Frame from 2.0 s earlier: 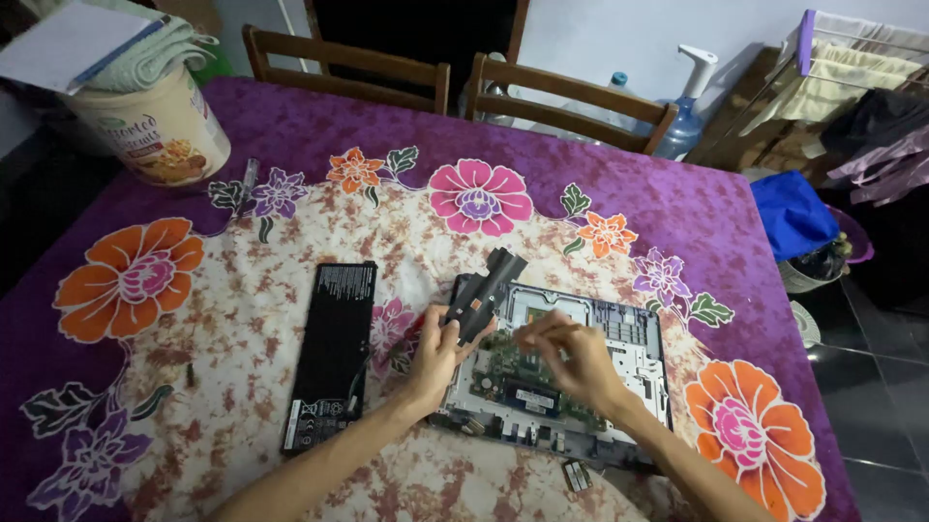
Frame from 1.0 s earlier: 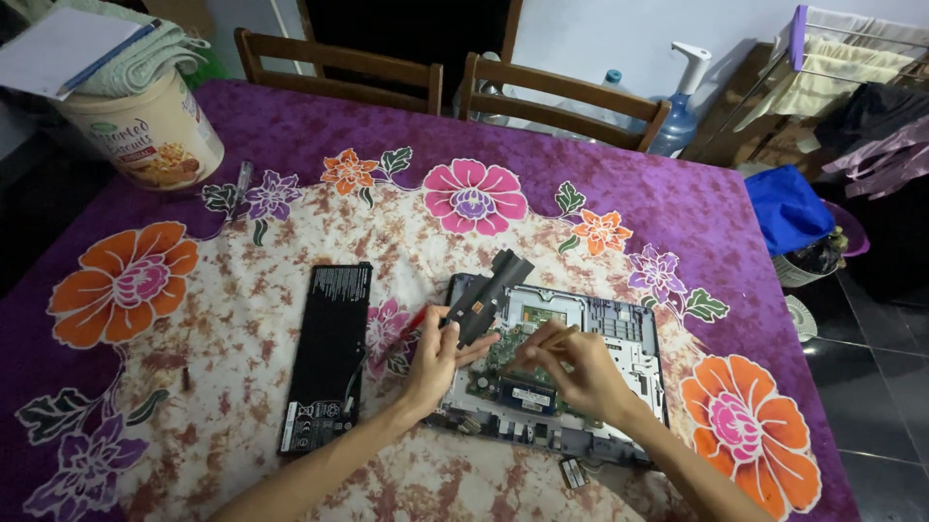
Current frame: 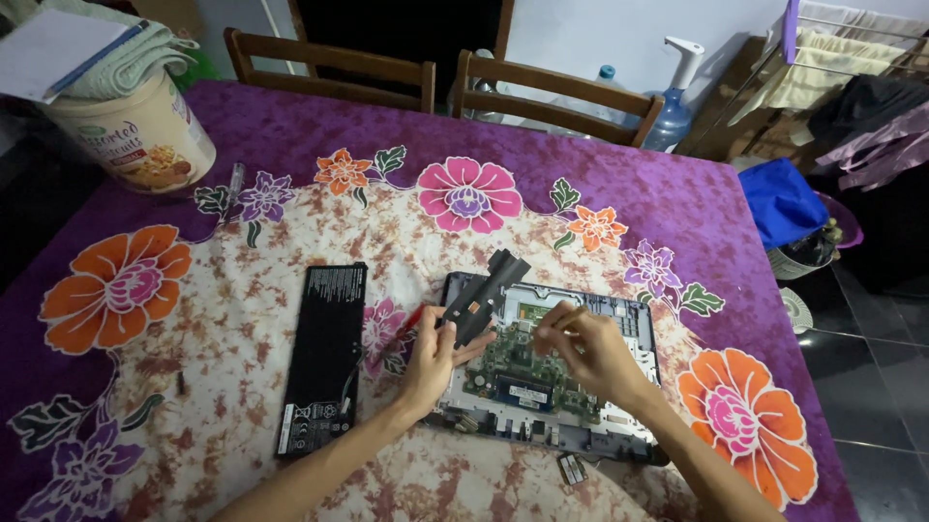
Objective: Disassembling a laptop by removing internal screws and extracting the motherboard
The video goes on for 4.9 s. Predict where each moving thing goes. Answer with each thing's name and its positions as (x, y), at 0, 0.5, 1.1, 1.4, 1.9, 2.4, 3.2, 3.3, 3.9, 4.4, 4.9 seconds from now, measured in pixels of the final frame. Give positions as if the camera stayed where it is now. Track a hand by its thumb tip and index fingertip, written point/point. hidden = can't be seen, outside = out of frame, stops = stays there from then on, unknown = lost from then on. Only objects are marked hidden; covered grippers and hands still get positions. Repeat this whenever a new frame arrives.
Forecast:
thin wooden brush: (559, 325) (567, 313) (565, 311) (573, 315) (577, 313) (571, 322) (584, 321) (588, 321) (584, 319) (587, 315) (601, 311)
right hand: (545, 338)/(541, 344) (555, 322)/(554, 327) (554, 312)/(552, 328) (564, 322)/(561, 330) (572, 313)/(566, 322) (565, 334)/(562, 340) (580, 328)/(574, 336) (581, 328)/(576, 338) (572, 320)/(574, 334) (574, 315)/(580, 332) (591, 312)/(597, 324)

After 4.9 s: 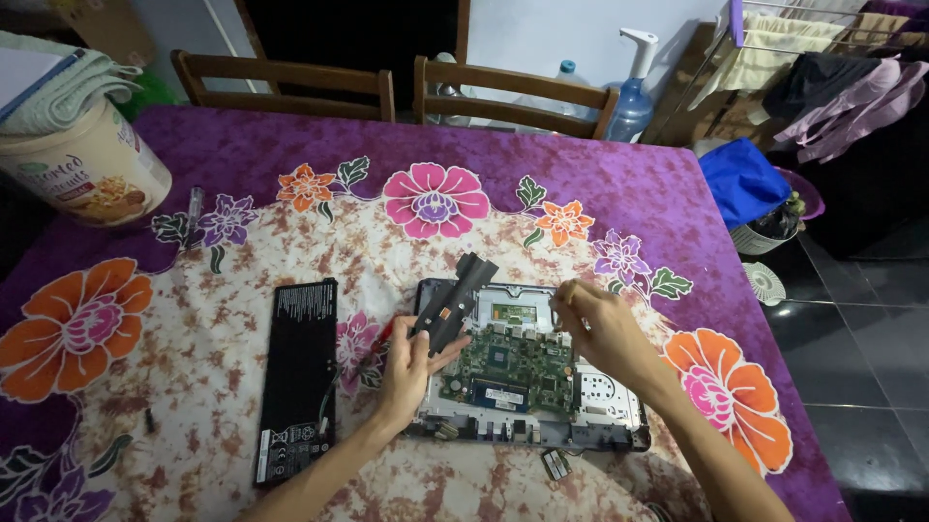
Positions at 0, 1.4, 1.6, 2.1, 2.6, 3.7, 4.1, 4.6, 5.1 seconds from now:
thin wooden brush: (565, 306) (590, 341) (596, 354) (590, 355) (588, 347) (581, 349) (597, 340) (591, 342) (587, 338)
right hand: (555, 308)/(561, 319) (582, 346)/(589, 360) (583, 366)/(591, 380) (575, 362)/(578, 384) (572, 357)/(565, 369) (565, 359)/(555, 369) (585, 346)/(585, 355) (574, 350)/(570, 365) (570, 344)/(572, 364)

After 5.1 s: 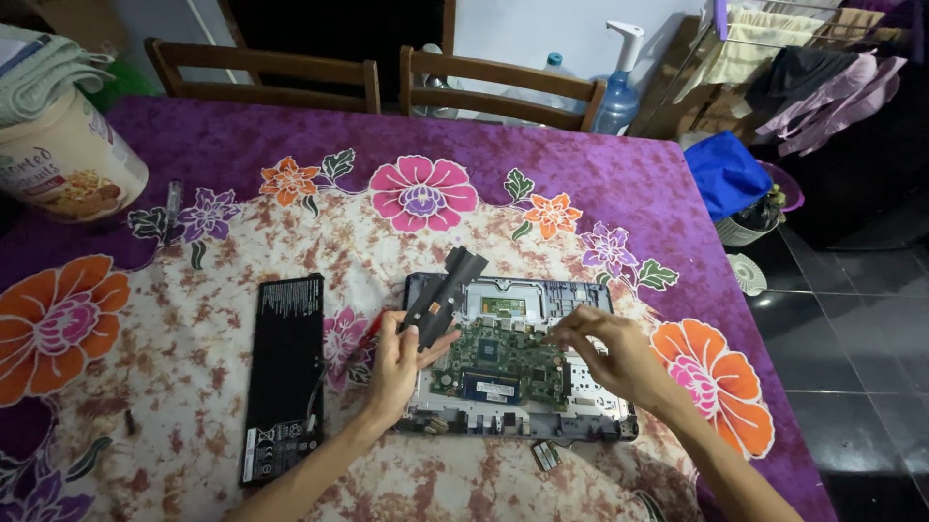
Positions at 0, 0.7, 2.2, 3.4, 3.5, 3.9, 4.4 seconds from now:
thin wooden brush: (576, 329) (571, 331) (554, 337) (580, 344) (587, 340) (586, 351) (583, 334)
right hand: (559, 336)/(562, 355) (563, 337)/(567, 350) (553, 344)/(549, 359) (570, 345)/(574, 362) (575, 339)/(579, 350) (571, 350)/(580, 369) (567, 335)/(572, 349)

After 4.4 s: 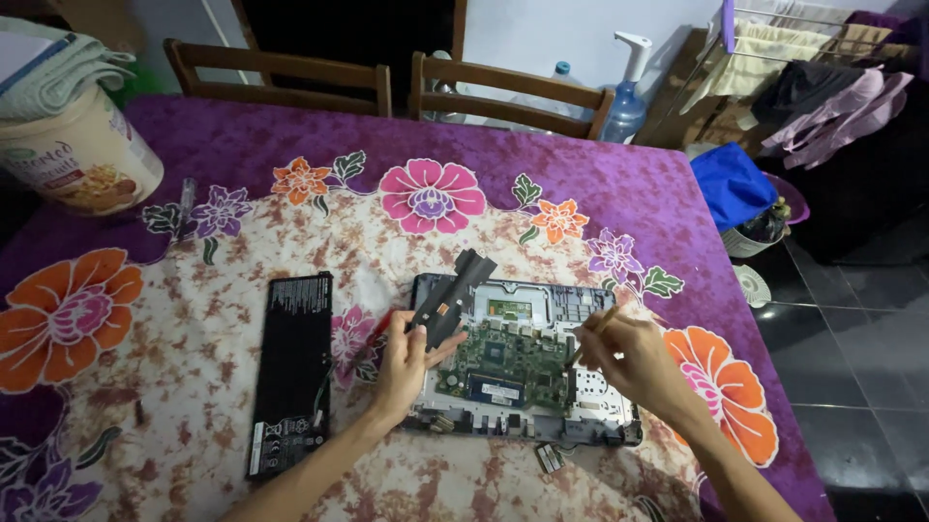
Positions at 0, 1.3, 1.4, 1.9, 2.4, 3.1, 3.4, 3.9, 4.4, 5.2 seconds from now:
black and silver heatsink plate: (451, 299) (367, 230) (360, 228) (408, 246) (516, 332) (500, 347) (499, 347) (497, 348) (503, 355) (514, 355)
thin wooden brush: (592, 335) (460, 385) (418, 391) (375, 359) stops
left hand: (418, 331)/(426, 325) (349, 274)/(347, 283) (343, 271)/(348, 265) (368, 290)/(368, 282) (467, 345)/(478, 338) (442, 350)/(444, 323) (444, 350)/(444, 326) (442, 350)/(461, 326) (438, 354)/(463, 339) (439, 356)/(463, 341)
right hand: (575, 337)/(579, 352) (447, 372)/(429, 361) (444, 379)/(398, 376) (432, 353)/(432, 350) (558, 325)/(553, 312) (551, 366)/(540, 354) (548, 369)/(536, 357) (578, 364)/(534, 356) (561, 384)/(547, 368) (565, 378)/(566, 354)

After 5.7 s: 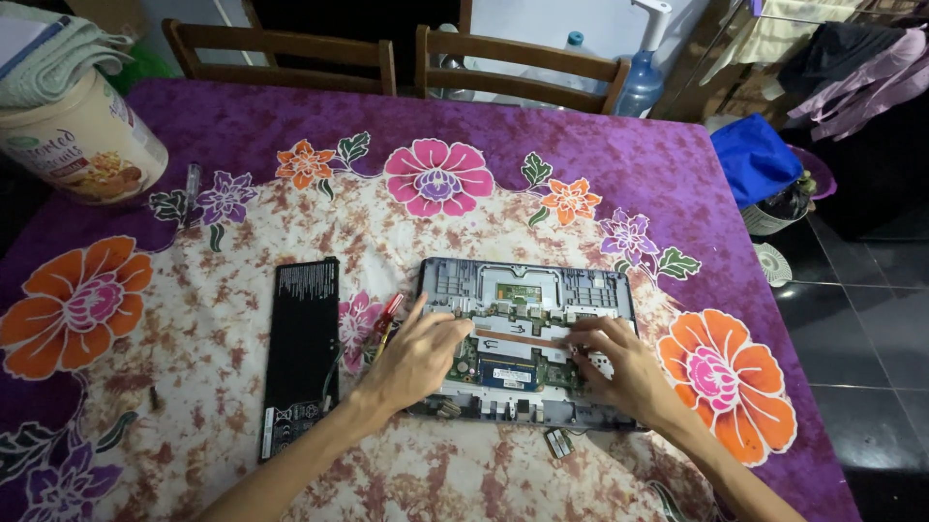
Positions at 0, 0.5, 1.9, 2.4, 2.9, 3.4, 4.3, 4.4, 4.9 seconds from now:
red-handled screwdriver: (388, 312) (388, 312) (387, 310) (388, 290) (519, 313) (552, 307) (547, 340) (565, 332) (563, 341)
left hand: (448, 344)/(469, 330) (454, 349)/(488, 346) (386, 320)/(381, 308) (387, 298)/(385, 287) (505, 315)/(487, 287) (508, 331)/(510, 322) (488, 319)/(489, 315) (478, 320)/(482, 310) (487, 325)/(497, 320)
right hand: (575, 359)/(563, 339) (562, 356)/(552, 340) (579, 316)/(547, 297) (521, 360)/(504, 315) (541, 305)/(524, 302) (571, 295)/(559, 299) (548, 355)/(556, 342) (568, 344)/(581, 328) (565, 357)/(578, 344)

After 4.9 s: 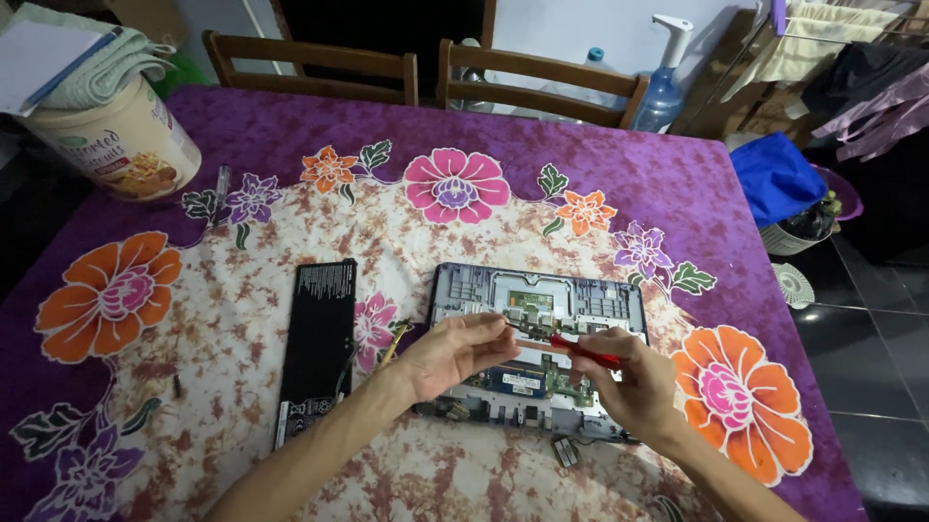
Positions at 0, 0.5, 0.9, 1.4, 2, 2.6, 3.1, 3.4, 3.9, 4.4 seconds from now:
red-handled screwdriver: (572, 348) (557, 362) (544, 368) (552, 361) (557, 361) (585, 360) (590, 358) (591, 361) stops
left hand: (498, 329)/(508, 325) (500, 332)/(509, 328) (499, 329)/(507, 328) (502, 332)/(509, 322) (503, 330)/(516, 323) (504, 334)/(517, 327) (508, 349)/(518, 333) stops
right hand: (573, 363)/(587, 350) (563, 385)/(579, 374) (550, 402)/(557, 391) (561, 392)/(567, 378) (566, 392)/(575, 373) (586, 379)/(603, 363) (596, 372)/(608, 361) (603, 375)/(616, 363) (591, 380)/(609, 365) (586, 386)/(602, 364)

